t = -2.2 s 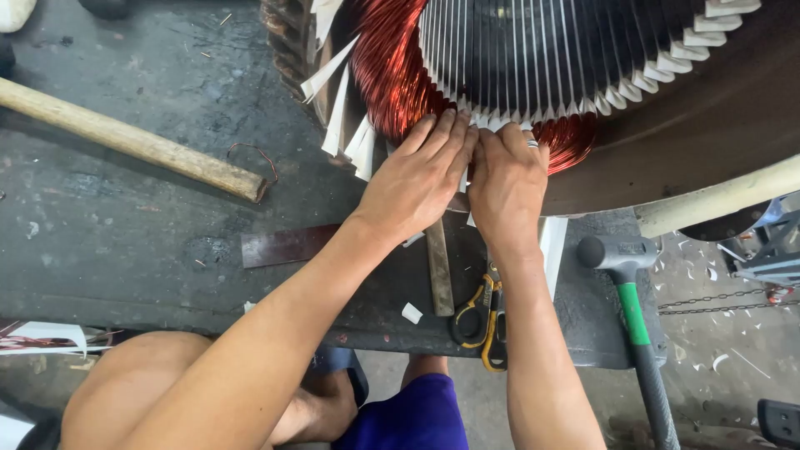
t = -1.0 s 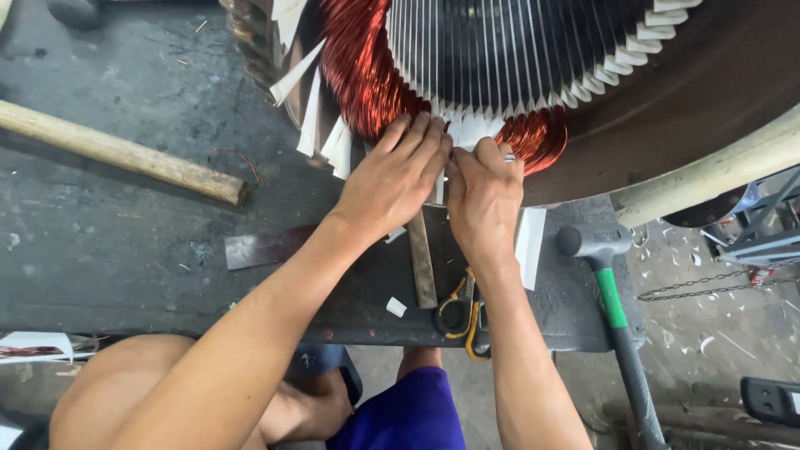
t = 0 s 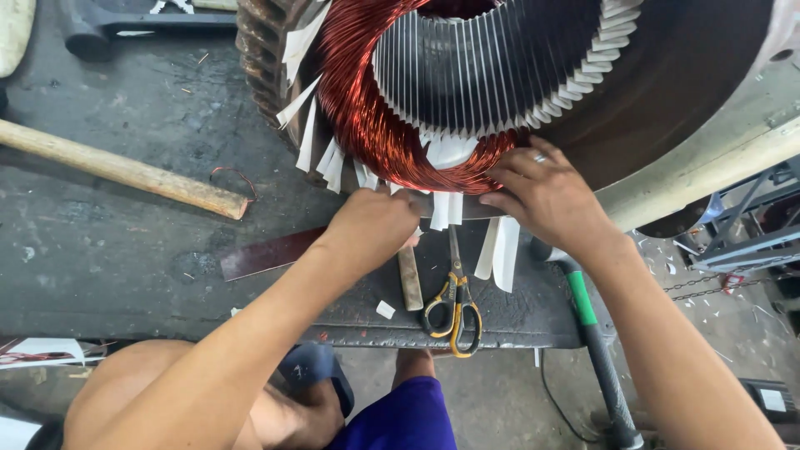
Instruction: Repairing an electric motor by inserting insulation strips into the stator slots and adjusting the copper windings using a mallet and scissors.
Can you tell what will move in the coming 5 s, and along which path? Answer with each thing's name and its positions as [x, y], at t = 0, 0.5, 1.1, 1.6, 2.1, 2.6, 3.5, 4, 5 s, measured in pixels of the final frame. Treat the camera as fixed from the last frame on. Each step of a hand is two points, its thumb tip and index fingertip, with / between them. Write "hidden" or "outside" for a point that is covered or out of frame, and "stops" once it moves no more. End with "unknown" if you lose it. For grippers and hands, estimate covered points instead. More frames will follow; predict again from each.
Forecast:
green-handled rubber mallet: [585, 307] [585, 307] [585, 307] [585, 307] [585, 307] [585, 307] [590, 314] [573, 287] [606, 242]
narrow white insulation strip: [414, 234] [384, 257] stops
left hand: [413, 241]/[406, 218] [471, 200]/[455, 177] [473, 190]/[451, 183] [487, 187]/[452, 170] [489, 184]/[459, 167] [462, 187]/[456, 178] [513, 186]/[482, 176] [498, 186]/[481, 177] [508, 190]/[476, 177]
right hand: [482, 199]/[491, 177] [478, 198]/[492, 186] [482, 188]/[499, 183] [495, 180]/[512, 178] [500, 181]/[513, 177] [665, 193]/[581, 160] [581, 362]/[607, 338] [568, 321]/[583, 257] [586, 269]/[602, 220]

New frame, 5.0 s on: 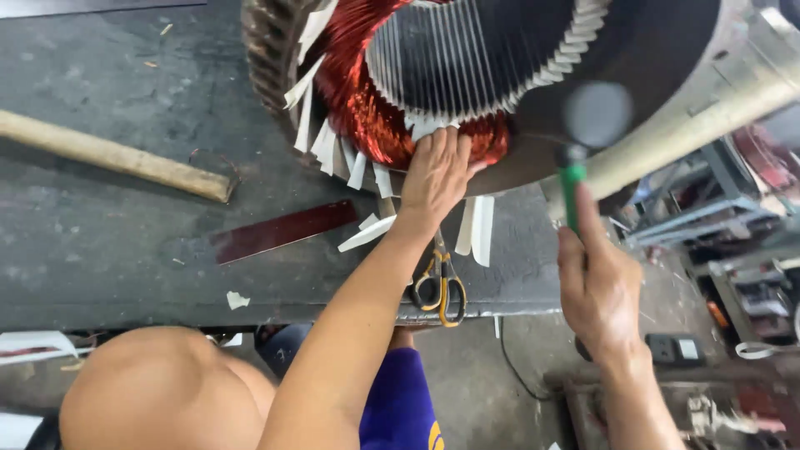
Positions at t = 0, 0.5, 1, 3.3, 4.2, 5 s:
green-handled rubber mallet: [576, 206] [647, 261] [488, 190] [580, 239] [559, 280] [543, 272]
left hand: [487, 163]/[457, 151] [486, 183]/[475, 148] [468, 208]/[484, 158] [452, 160]/[447, 145] [463, 216]/[462, 153] [417, 192]/[434, 144]
right hand: [560, 231]/[573, 187] [641, 285]/[648, 255] [483, 211]/[516, 153] [546, 285]/[553, 248] [547, 323]/[552, 296] [542, 310]/[557, 273]

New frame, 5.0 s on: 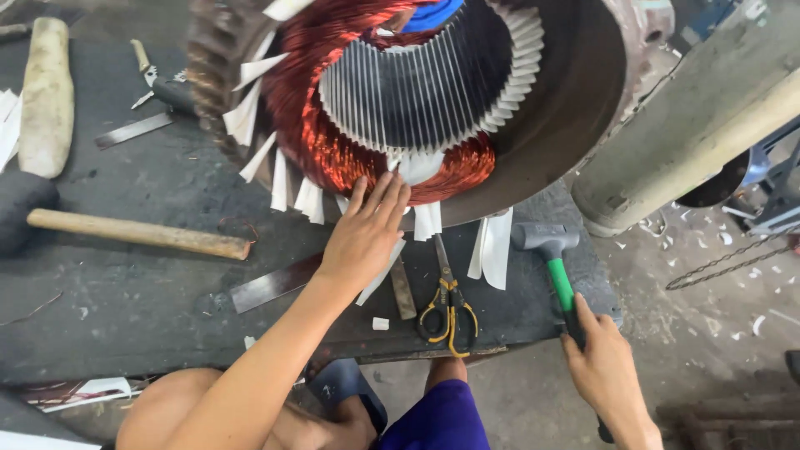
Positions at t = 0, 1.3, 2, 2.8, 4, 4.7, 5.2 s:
green-handled rubber mallet: [564, 294] [486, 223] [546, 218] [590, 269] [545, 281] [537, 281] [537, 281]
left hand: [403, 231]/[407, 185] [387, 213]/[395, 183] [432, 243]/[423, 187] [413, 222]/[410, 242] unknown
right hand: [565, 337]/[582, 293] [483, 258]/[499, 252] [528, 230]/[549, 218] [575, 279]/[600, 280] [574, 278]/[571, 285] [513, 256]/[521, 241] unknown

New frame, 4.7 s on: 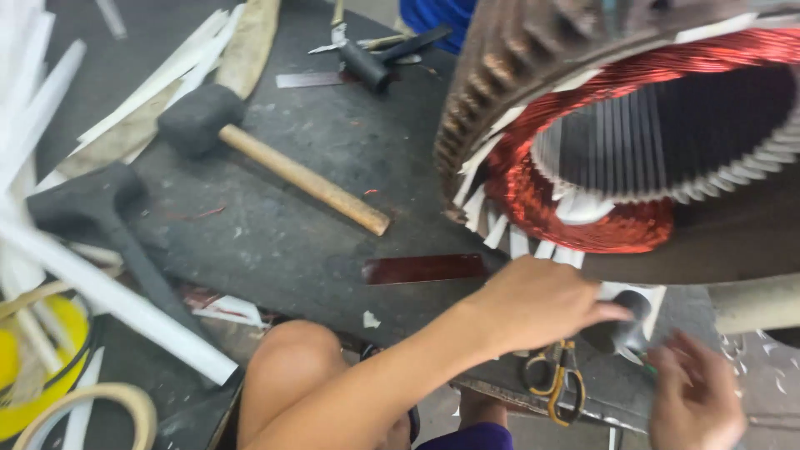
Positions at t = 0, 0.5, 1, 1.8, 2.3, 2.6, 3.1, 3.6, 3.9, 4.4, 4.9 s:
green-handled rubber mallet: [644, 354] [644, 354] [644, 354] [644, 354] [677, 395] [676, 409] [673, 321] [682, 329] outside [676, 318] [631, 314]
left hand: [623, 327]/[572, 308] [540, 312]/[526, 303] [532, 306]/[521, 310] [552, 278]/[573, 230] [552, 306]/[610, 262] [559, 287]/[601, 254] [561, 275]/[598, 248] [540, 312]/[592, 254] [627, 328]/[648, 266] [622, 317]/[641, 261] [608, 313]/[600, 274]

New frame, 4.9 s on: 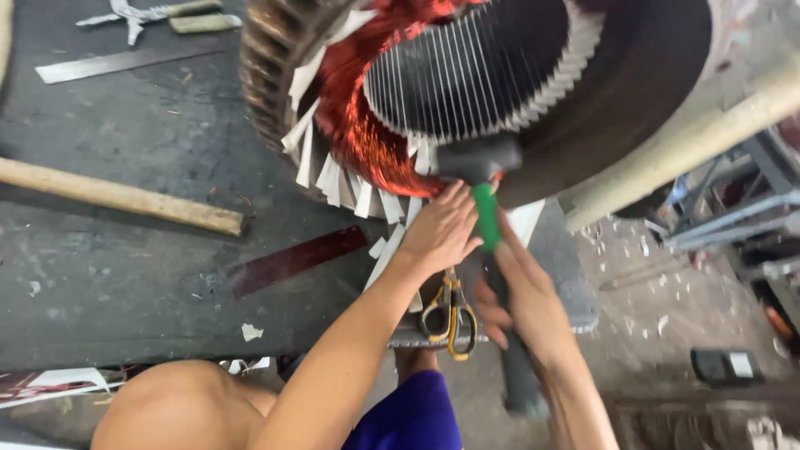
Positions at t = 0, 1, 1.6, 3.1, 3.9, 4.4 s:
green-handled rubber mallet: [491, 244] [464, 254] [517, 266] [651, 333] [546, 253] [574, 252]
left hand: [483, 245]/[471, 212] [485, 240]/[489, 200] [474, 238]/[483, 200] [441, 233]/[456, 180] [428, 247]/[435, 187] [435, 249]/[435, 187]
right hand: [500, 249]/[494, 213] [460, 311]/[454, 279] [519, 281]/[518, 230] [620, 331]/[607, 333] [549, 249]/[615, 206] [539, 255]/[562, 206]

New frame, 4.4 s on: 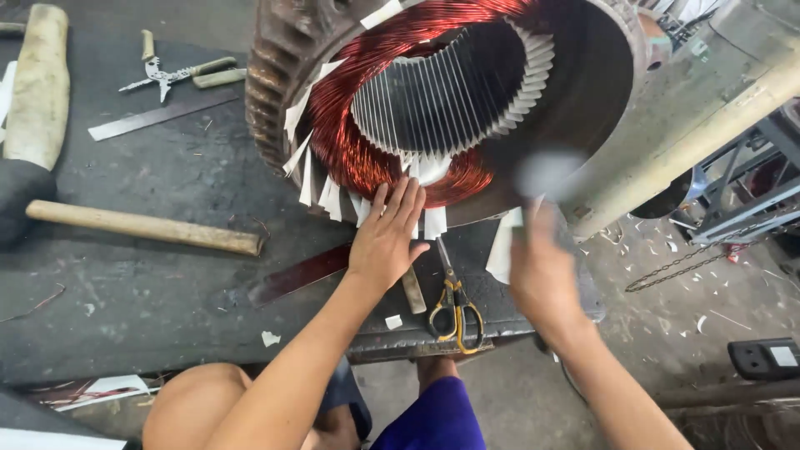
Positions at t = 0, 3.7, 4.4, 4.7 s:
green-handled rubber mallet: [540, 231] [563, 249] [580, 263] [580, 263]
beige flat paddle: [38, 87] [118, 57] [269, 54] [269, 54]
left hand: [430, 247]/[423, 191] [4, 46]/[33, 65] unknown
right hand: [518, 241]/[532, 194] [564, 261]/[562, 251] [624, 348]/[627, 367] [598, 290]/[600, 289]

